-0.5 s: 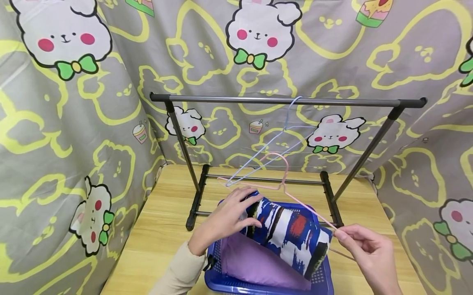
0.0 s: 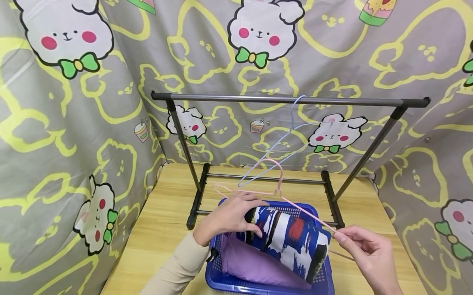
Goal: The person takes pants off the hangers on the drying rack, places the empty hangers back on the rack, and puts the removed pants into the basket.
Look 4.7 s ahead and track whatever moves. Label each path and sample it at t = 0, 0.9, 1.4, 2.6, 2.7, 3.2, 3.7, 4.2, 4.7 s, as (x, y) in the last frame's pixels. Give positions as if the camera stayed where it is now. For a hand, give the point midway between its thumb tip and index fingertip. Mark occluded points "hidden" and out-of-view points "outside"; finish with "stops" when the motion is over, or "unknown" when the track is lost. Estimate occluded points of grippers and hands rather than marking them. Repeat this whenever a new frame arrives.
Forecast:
pink wire hanger: (277, 205) (274, 207) (268, 206) (274, 215) (280, 216) (312, 227) (350, 218) (380, 164) (375, 151)
blue, white and red patterned pants: (285, 238) (285, 236) (283, 236) (275, 243) (274, 243) (271, 243) (271, 241) (272, 238) (271, 235)
left hand: (266, 221) (265, 226) (262, 226) (253, 233) (251, 234) (248, 233) (250, 232) stops
right hand: (339, 238) (328, 235) (318, 231) (326, 244) (333, 247) (373, 257) (420, 259) (432, 207) (415, 183)

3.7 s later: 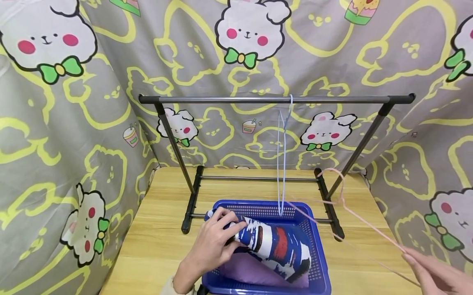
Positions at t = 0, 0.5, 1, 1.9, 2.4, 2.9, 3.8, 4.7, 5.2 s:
pink wire hanger: (342, 216) (369, 162) (364, 148) (345, 150) stops
blue, white and red patterned pants: (266, 243) (267, 239) (265, 236) (263, 232) (264, 234) (267, 236) (264, 232) (260, 224) (258, 234)
right hand: (411, 253) (421, 202) (404, 179) (399, 194) (342, 215) (289, 237) (282, 232) (279, 233) (276, 249)

